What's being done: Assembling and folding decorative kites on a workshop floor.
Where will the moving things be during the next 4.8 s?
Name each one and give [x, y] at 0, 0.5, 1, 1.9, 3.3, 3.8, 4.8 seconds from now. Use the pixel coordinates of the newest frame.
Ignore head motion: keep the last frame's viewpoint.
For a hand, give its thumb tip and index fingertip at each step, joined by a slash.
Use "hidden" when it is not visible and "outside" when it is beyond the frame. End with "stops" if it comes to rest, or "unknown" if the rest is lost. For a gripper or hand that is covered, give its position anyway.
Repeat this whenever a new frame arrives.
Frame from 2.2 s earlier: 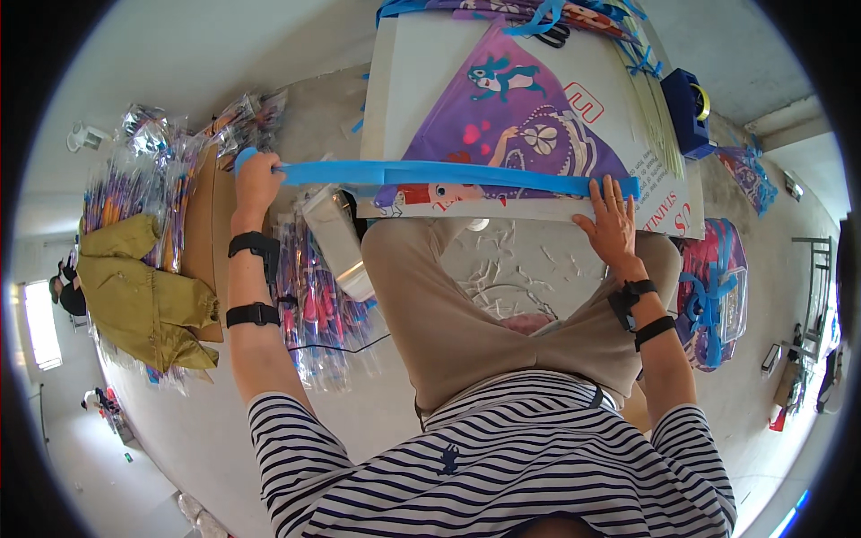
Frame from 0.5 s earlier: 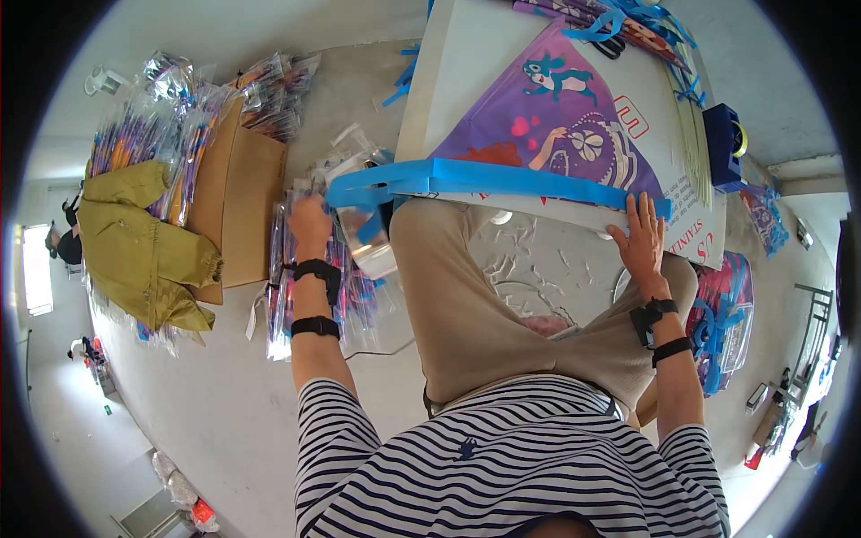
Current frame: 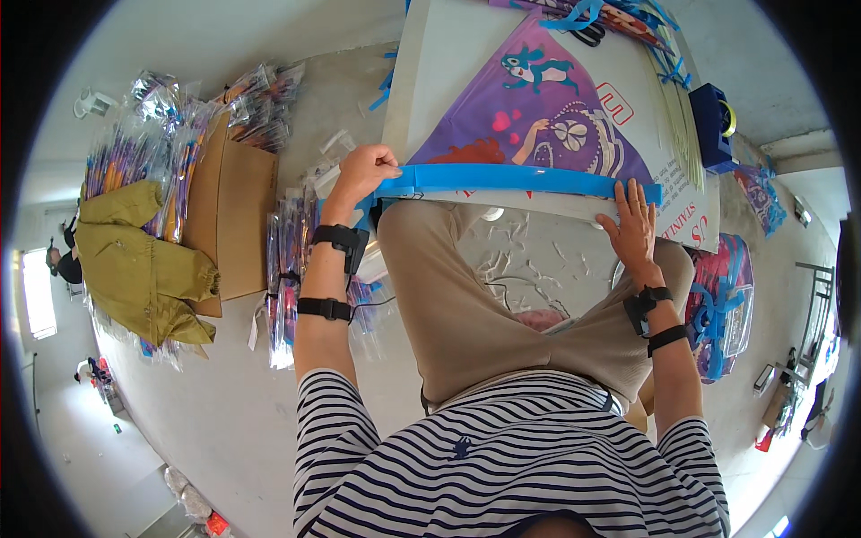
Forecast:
left hand: [399, 174]/[394, 166] [393, 183]/[385, 174] [390, 159]/[382, 157] [390, 150]/[382, 147] [382, 163]/[373, 159] [480, 213]/[474, 176] [498, 216]/[479, 176]

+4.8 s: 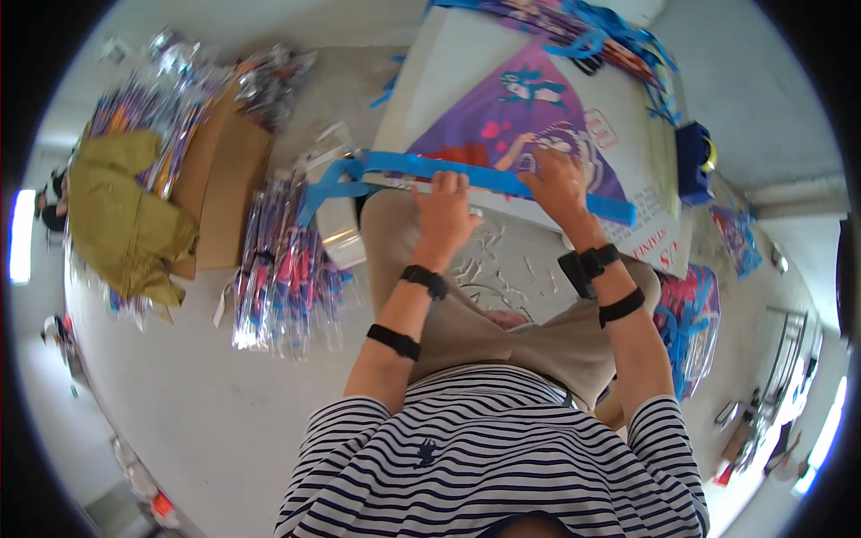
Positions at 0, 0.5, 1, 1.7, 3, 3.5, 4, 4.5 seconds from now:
blue ribbon kite tail: [482, 178] [398, 160] [397, 149] [526, 134] [561, 190] [562, 184] [554, 180] [568, 182]
left hand: [475, 218]/[463, 178] [501, 195]/[480, 162] [499, 194]/[478, 165] [479, 217]/[465, 177] [464, 220]/[455, 172] stops
right hand: [524, 182]/[534, 153] [421, 180]/[416, 140] [420, 147]/[418, 142] [587, 107]/[586, 118] [646, 209]/[643, 205] [647, 197]/[644, 201] [656, 199]/[649, 204] [511, 162]/[505, 147]

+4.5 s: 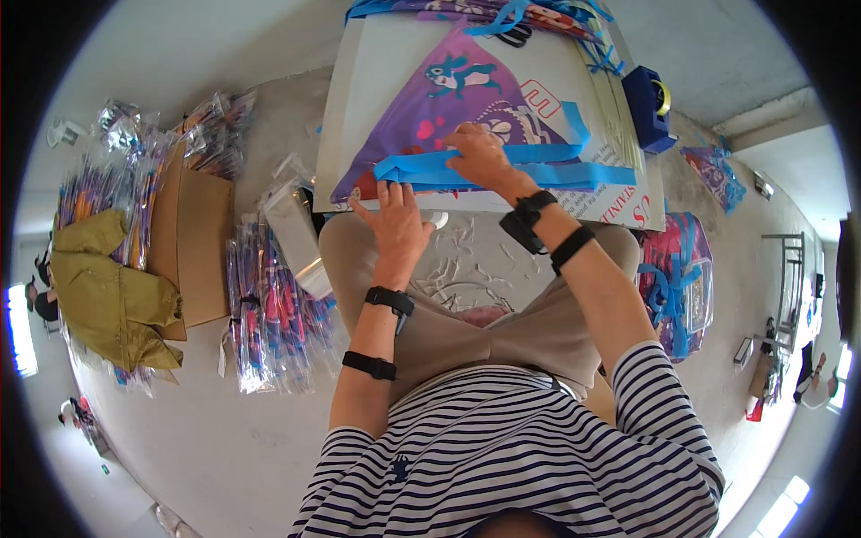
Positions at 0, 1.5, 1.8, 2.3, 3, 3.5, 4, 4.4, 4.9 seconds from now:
blue ribbon kite tail: [518, 161] [465, 174] [480, 174] [519, 167] [521, 169] [521, 169] [523, 167] [525, 168] [511, 176]
left hand: [426, 223]/[404, 182] [429, 225]/[405, 184] [427, 224]/[405, 187] [429, 227]/[406, 188] [417, 230]/[405, 185] [407, 236]/[405, 190] [415, 208]/[419, 184] [458, 199]/[461, 183] [468, 208]/[467, 178]
right hand: [455, 156]/[445, 143] [430, 179]/[423, 155] [458, 168]/[461, 161] [469, 171]/[473, 167] [473, 170]/[471, 172] [472, 170]/[469, 172] [471, 171]/[469, 171] [466, 175]/[467, 171] [569, 180]/[568, 165]

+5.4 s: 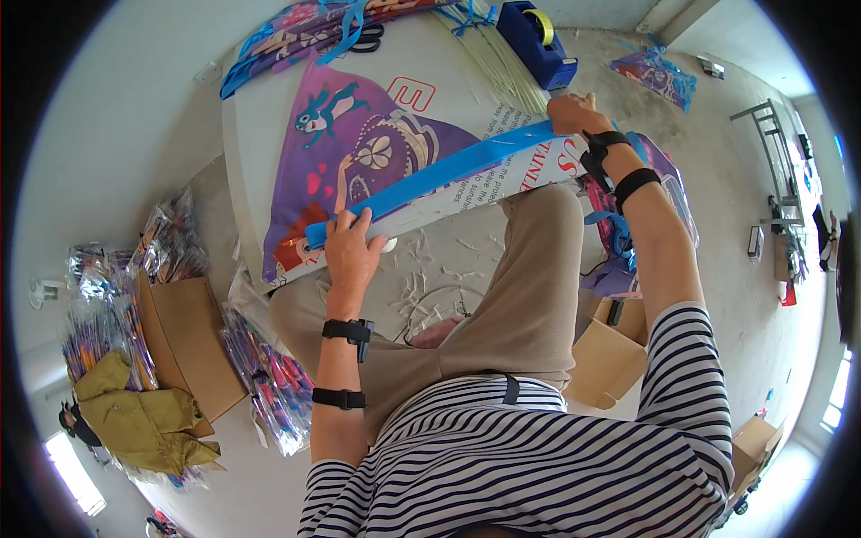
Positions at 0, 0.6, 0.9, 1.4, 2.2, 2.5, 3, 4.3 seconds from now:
blue ribbon kite tail: [437, 175] [441, 173] [438, 173] [402, 193] [404, 191] [403, 190] [401, 188] [395, 192]
right hand: [563, 133]/[558, 126] [502, 143]/[506, 159] [510, 140]/[512, 150] [439, 180]/[434, 178] [441, 187]/[437, 183] [437, 187]/[435, 183] [438, 191]/[436, 190] [411, 181]/[404, 169]

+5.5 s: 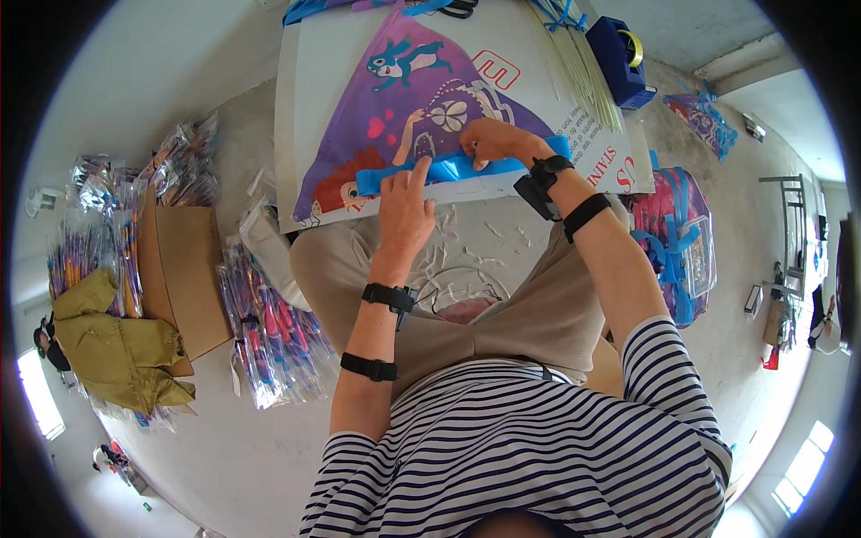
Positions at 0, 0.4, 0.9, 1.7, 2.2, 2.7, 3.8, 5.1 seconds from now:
left hand: [427, 201]/[423, 156] [430, 202]/[427, 159] [431, 201]/[424, 159] [427, 181]/[415, 163] [407, 167]/[395, 166] [407, 172]/[394, 172] [442, 193]/[445, 167] [436, 183]/[435, 158]
right hand: [478, 170]/[474, 155] [475, 165]/[470, 150] [473, 148]/[465, 147] [474, 155]/[470, 142] [474, 147]/[467, 142] [473, 158]/[469, 142] [466, 152]/[465, 136] [535, 145]/[530, 134]

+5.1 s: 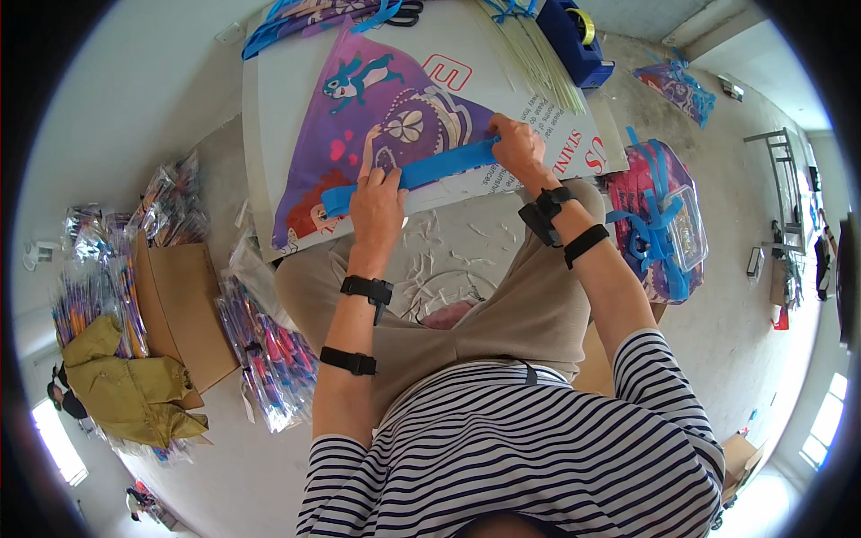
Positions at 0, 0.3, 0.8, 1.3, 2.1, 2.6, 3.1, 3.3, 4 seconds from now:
left hand: [403, 194]/[398, 170] [405, 190]/[398, 167] [404, 194]/[403, 166] [400, 193]/[402, 166] [418, 202]/[409, 176] [431, 212]/[427, 174] [438, 215]/[433, 172] stops
right hand: [499, 140]/[492, 130] [498, 143]/[490, 136] [499, 140]/[489, 132] [485, 157]/[483, 152] [494, 159]/[492, 146] [504, 164]/[487, 138] [513, 149]/[504, 134] [569, 104]/[569, 97] [610, 193]/[613, 186]

